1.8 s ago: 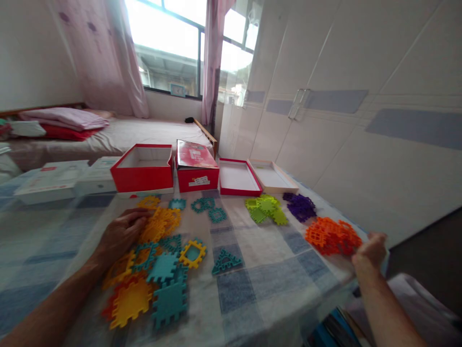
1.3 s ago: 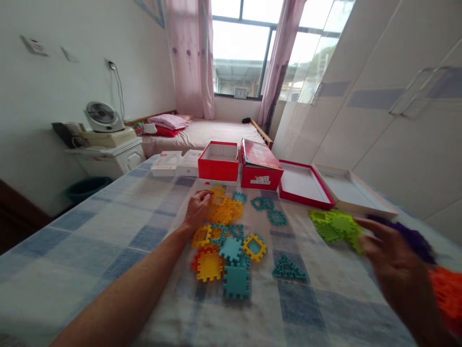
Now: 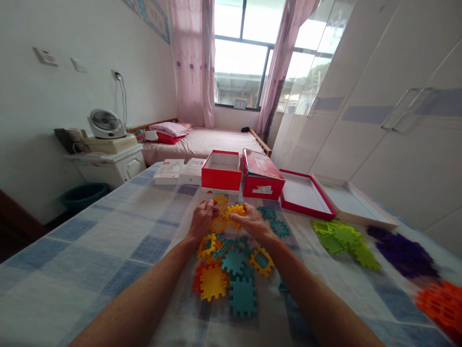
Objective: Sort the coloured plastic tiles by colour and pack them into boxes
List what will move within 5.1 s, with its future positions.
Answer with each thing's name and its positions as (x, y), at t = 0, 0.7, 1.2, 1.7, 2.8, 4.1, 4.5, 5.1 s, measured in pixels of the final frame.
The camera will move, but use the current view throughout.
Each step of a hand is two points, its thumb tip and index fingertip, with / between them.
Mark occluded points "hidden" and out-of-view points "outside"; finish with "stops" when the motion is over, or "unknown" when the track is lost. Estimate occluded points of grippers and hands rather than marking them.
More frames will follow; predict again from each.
bunch of yellow tiles: (235, 211) (220, 220) (217, 221) (270, 215) (363, 301) stops
stack of yellow tiles: hidden hidden hidden (228, 225) (228, 225) (216, 204) (218, 201) (265, 268)
left hand: (215, 200)/(218, 205) (209, 197)/(215, 201) (209, 196)/(215, 202) (210, 198)/(216, 203) (207, 196)/(214, 202) (199, 195)/(209, 198) (203, 196)/(210, 200) (204, 197)/(211, 201)
right hand: (229, 215)/(233, 213) (217, 226)/(222, 213) (218, 227)/(216, 221) (266, 213)/(263, 205) (244, 231)/(235, 216) (215, 202)/(219, 199) (216, 200)/(222, 201) (264, 267)/(263, 264)

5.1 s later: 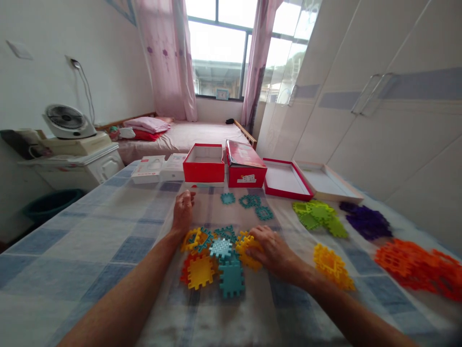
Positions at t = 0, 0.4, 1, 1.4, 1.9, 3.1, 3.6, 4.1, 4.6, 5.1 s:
stack of yellow tiles: (249, 251) (307, 241) (305, 256) (297, 256) stops
teal triangular tile: (275, 260) (275, 260) (275, 260) (270, 257) (251, 202) (251, 202) (251, 202) (251, 202) hidden hidden
yellow open-frame tile: (192, 239) (192, 239) (192, 239) (192, 239) (192, 239) (200, 230) (276, 234) (284, 244) stops
teal openwork tile: (204, 239) (204, 239) (204, 239) (204, 239) (204, 239) (215, 233) (291, 241) (309, 238) (248, 202) (248, 202)
yellow window tile: hidden hidden hidden hidden hidden hidden (210, 239) (210, 239) (210, 239) (233, 229)
right hand: (249, 250)/(249, 248) (297, 240)/(291, 220) (306, 246)/(305, 236) (277, 265)/(264, 253) (251, 240)/(240, 220) (209, 235)/(203, 231) (284, 240)/(282, 237) (302, 230)/(309, 241) (227, 233)/(224, 220) (236, 238)/(230, 221)

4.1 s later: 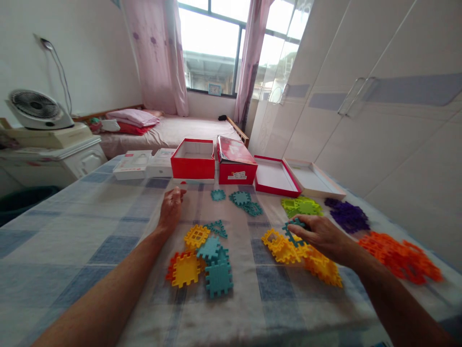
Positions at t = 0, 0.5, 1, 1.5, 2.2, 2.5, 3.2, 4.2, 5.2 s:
teal openwork tile: (295, 232) (237, 199) (237, 199) (237, 199) hidden hidden hidden hidden hidden
yellow window tile: (197, 236) (197, 236) (222, 225) (266, 248) (270, 251) stops
stack of teal square tiles: (219, 279) (219, 279) (219, 279) (219, 279) (219, 279) (218, 275) (234, 201) (234, 201) hidden
stack of yellow square tiles: (186, 270) (186, 270) (186, 270) (186, 270) (186, 270) (186, 270) (186, 270) (218, 255) (295, 278)
right hand: (288, 225)/(295, 235) (215, 229)/(212, 217) (224, 234)/(218, 217) (255, 250)/(246, 236) (226, 228)/(229, 202) (225, 298)/(213, 256) (213, 230)/(204, 221) (220, 253)/(219, 251) (297, 258)/(290, 249)

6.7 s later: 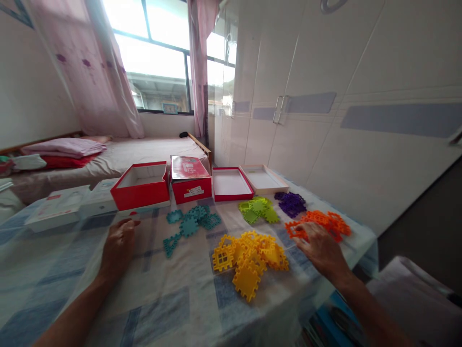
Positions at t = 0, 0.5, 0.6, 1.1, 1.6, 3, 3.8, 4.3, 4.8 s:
teal triangular tile: (170, 245) (170, 245) (170, 245) (198, 245) (194, 243) stops
pile of teal tiles: (193, 221) (194, 221) (195, 220) (213, 221) (209, 221) stops
bunch of orange tiles: hidden hidden hidden hidden hidden (332, 222) (322, 219) (325, 222) (332, 220)
left hand: (132, 224)/(140, 224) (172, 223)/(174, 222) (179, 222)/(179, 219) (201, 214)/(202, 212) (182, 210)/(186, 208) (183, 210)/(189, 208) (182, 210)/(186, 209) stops
right hand: (298, 235)/(296, 231) (290, 238)/(288, 231) (289, 239)/(287, 233) (288, 241)/(285, 236) (290, 242)/(286, 238) (286, 243)/(284, 242) (308, 222)/(319, 213) (319, 219)/(330, 215) (327, 215)/(336, 214)

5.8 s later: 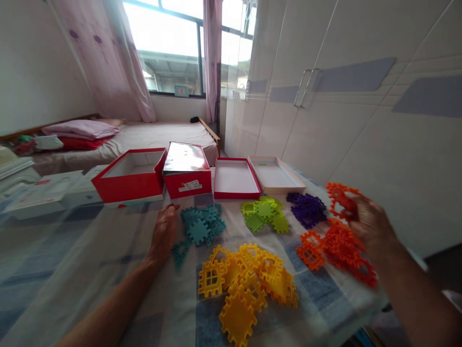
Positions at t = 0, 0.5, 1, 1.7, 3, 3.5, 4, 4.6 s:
bunch of orange tiles: (343, 200) (301, 188) (273, 180) stops
bunch of orange tiles: (348, 253) (350, 247) (352, 242) (336, 239) (297, 169) (274, 178) stops
bunch of orange tiles: hidden hidden hidden hidden hidden (338, 235) (332, 230) (330, 230)

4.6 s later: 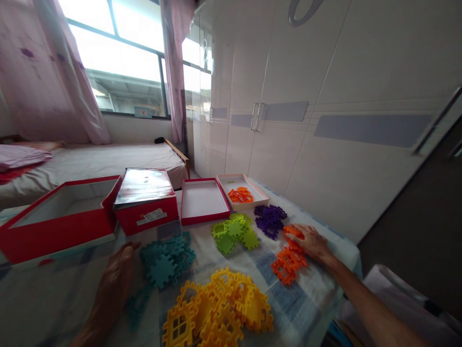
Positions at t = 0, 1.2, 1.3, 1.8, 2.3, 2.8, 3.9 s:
orange window tile: (284, 271) (284, 271) (284, 271) (284, 271) (283, 264) (292, 251) (239, 193)
bunch of orange tiles: (293, 234) (282, 202) (265, 189) (240, 194) stops
right hand: (290, 234)/(291, 226) (276, 194)/(279, 198) (261, 181)/(261, 185) (277, 225)/(281, 212) (276, 273)/(277, 248) (289, 253)/(284, 242) (204, 217)/(201, 220)

